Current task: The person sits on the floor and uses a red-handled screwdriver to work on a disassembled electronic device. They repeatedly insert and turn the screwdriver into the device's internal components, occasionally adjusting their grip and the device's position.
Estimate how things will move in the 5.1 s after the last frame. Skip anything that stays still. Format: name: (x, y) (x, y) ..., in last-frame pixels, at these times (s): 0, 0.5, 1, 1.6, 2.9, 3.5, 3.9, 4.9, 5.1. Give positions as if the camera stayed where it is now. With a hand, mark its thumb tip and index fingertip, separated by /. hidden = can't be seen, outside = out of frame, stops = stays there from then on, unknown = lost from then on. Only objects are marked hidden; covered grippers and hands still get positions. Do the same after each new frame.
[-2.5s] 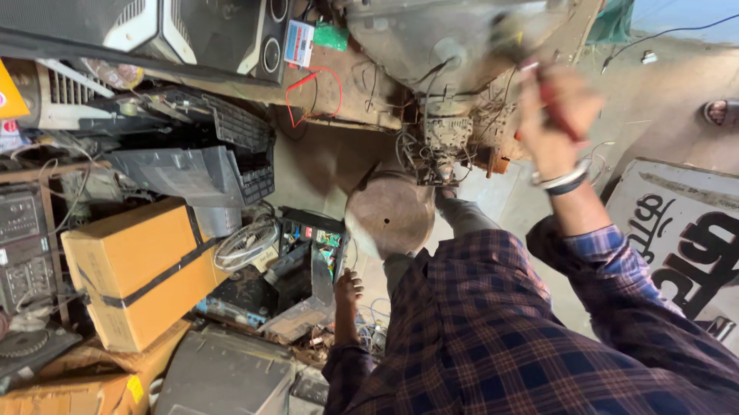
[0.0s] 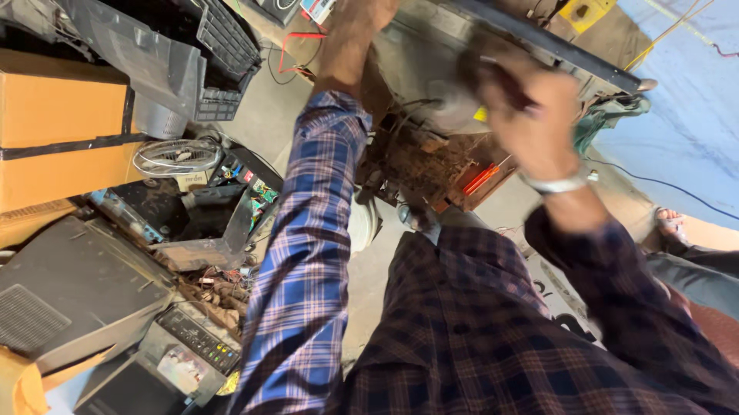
red-handled paintbrush: (499, 78) (480, 48) (404, 114) (401, 129) (363, 80) (379, 82) (391, 100) (362, 150) (430, 138)
right hand: (490, 75)/(489, 61) (442, 36)/(450, 25) (513, 46)/(525, 3) (450, 47)/(465, 4) (444, 64)/outside (438, 55)/outside (435, 55)/outside (433, 65)/outside (432, 68)/outside

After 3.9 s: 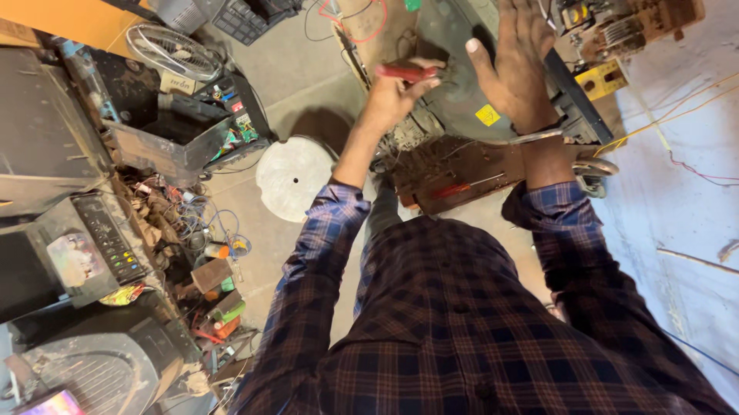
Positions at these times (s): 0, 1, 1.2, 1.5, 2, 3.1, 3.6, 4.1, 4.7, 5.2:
red-handled paintbrush: (413, 73) (369, 104) (432, 120) (432, 123) (456, 127) hidden (475, 34) (506, 201) (440, 221) (439, 186)
left hand: (432, 75)/(433, 65) (393, 90)/(386, 87) (431, 123)/(424, 108) (436, 111)/(432, 94) (458, 116)/(462, 90) unknown
right hand: (467, 49)/outside (463, 56)/(501, 6) (461, 58)/(500, 7) (462, 59)/(494, 17) (504, 44)/(503, 25) (576, 24)/(545, 11) (588, 27)/(548, 16) (600, 36)/(585, 29) (431, 233)/(430, 208) (424, 187)/(427, 177)

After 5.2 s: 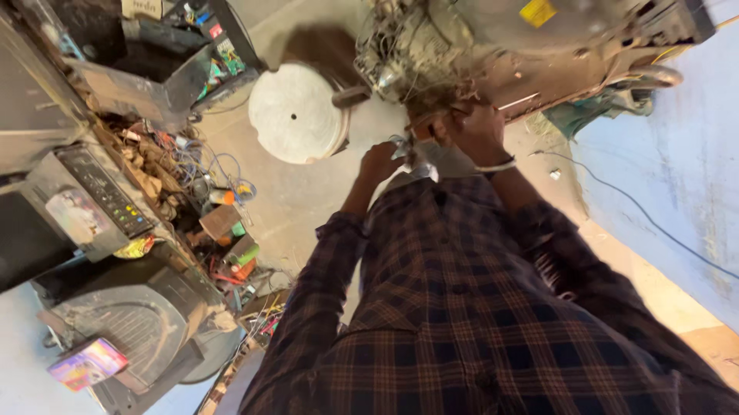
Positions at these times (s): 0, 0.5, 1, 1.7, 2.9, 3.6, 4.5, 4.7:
red-handled paintbrush: (462, 113) (457, 122) (451, 119) (444, 152) (459, 176) (405, 128) (402, 135) (395, 136)
dusty TV circuit board: (421, 60) (421, 60) (421, 60) (421, 60) (421, 60) (406, 73) stops
left hand: (411, 152)/(400, 144) (368, 91)/(354, 87) (356, 65)/(345, 57) (337, 109)/(333, 102) (326, 74)/(326, 68) (374, 107)/(381, 103) (385, 94)/(390, 102) (380, 92)/(387, 90)
right hand: (445, 116)/(448, 103) (446, 125)/(448, 115) (445, 133)/(450, 121) (449, 139)/(449, 139) (462, 197)/(459, 182) (412, 116)/(414, 119) (403, 122)/(406, 122) (400, 124)/(406, 122)

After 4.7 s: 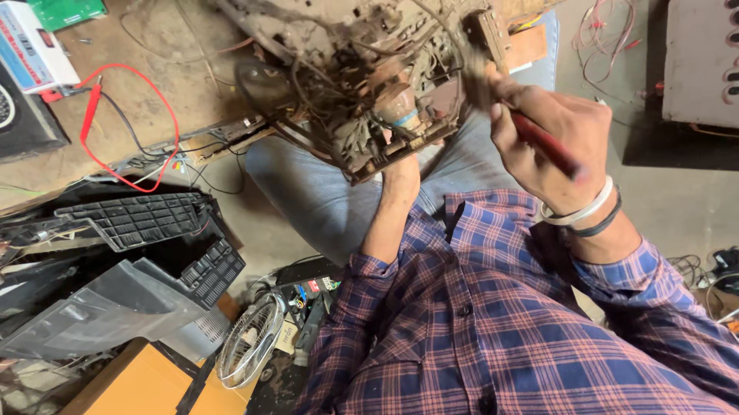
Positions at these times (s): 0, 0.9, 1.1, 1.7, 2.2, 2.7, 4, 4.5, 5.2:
red-handled paintbrush: (517, 118) (504, 112) (520, 134) (466, 154) (462, 158) (450, 185) (470, 176) (481, 135) (455, 162)
dusty TV circuit board: (393, 75) (383, 75) (393, 73) (385, 91) (387, 96) (385, 102) (393, 97) (391, 90) (396, 82)
left hand: (409, 128)/(408, 116) (406, 132)/(407, 124) (407, 132)/(409, 124) (374, 144)/(385, 144) (345, 148)/(360, 145) (363, 154)/(364, 149) stops
right hand: (493, 103)/(492, 88) (486, 104)/(489, 88) (477, 115)/(474, 96) (438, 137)/(454, 142) (433, 147)/(447, 148) (430, 173)/(434, 168) (455, 170)/(451, 146) (456, 135)/(449, 117) (427, 157)/(448, 158)

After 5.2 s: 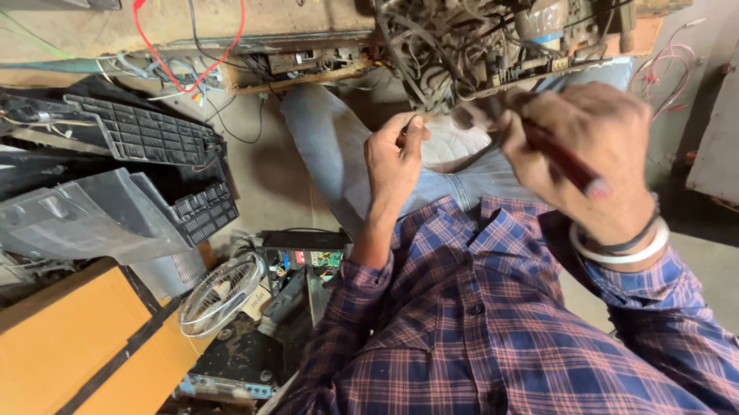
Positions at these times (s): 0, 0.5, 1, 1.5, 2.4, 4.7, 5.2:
red-handled paintbrush: (533, 136) (549, 145) (618, 138) (579, 109) (580, 114) outside outside
dusty TV circuit board: (491, 40) (490, 39) (490, 41) (490, 32) (490, 32) (477, 1) (477, 3)
left hand: (418, 118)/(421, 117) (421, 120)/(424, 116) (414, 119)/(421, 115) (419, 143)/(410, 116) (433, 157)/(408, 120) (431, 63)/(398, 37) (428, 60)/(403, 39)
right hand: (506, 123)/(525, 131) (524, 127)/(526, 114) (568, 102)/(566, 88) (542, 83)/(552, 95) (540, 83)/(544, 98) outside outside

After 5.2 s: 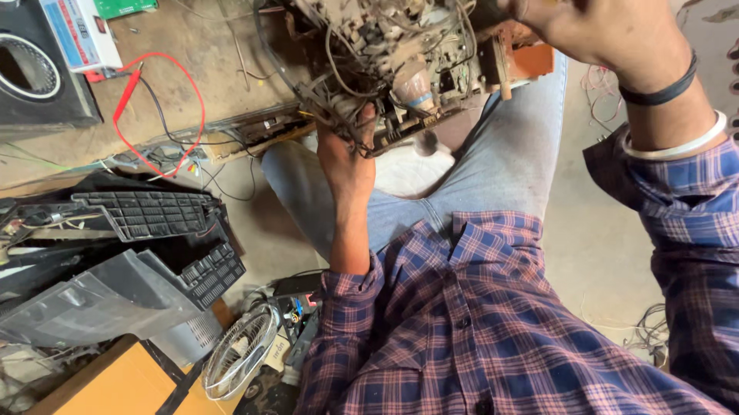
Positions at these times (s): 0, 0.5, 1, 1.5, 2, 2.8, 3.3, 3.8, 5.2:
red-handled paintbrush: (494, 9) (521, 4) (582, 118) (616, 44) (589, 123) (522, 86) (524, 44) (515, 127) (523, 117)
dusty TV circuit board: (398, 58) (398, 53) (400, 55) (399, 52) (402, 57) (396, 53) (399, 50) (407, 50) (413, 68)
left hand: (371, 110)/(348, 95) (371, 109)/(313, 84) (370, 108)/(346, 94) (368, 109)/(348, 97) (367, 109)/(351, 102) (374, 104)/(341, 87) (379, 103)/(335, 92) (378, 104)/(321, 88) (385, 138)/(328, 122)
right hand: (519, 17)/(523, 9) outside (549, 135)/(542, 108) (587, 49)/(581, 35) (551, 111)/(551, 101) (485, 79)/(486, 70) (485, 48)/(483, 40) (487, 106)/(490, 96) (490, 104)/(493, 100)

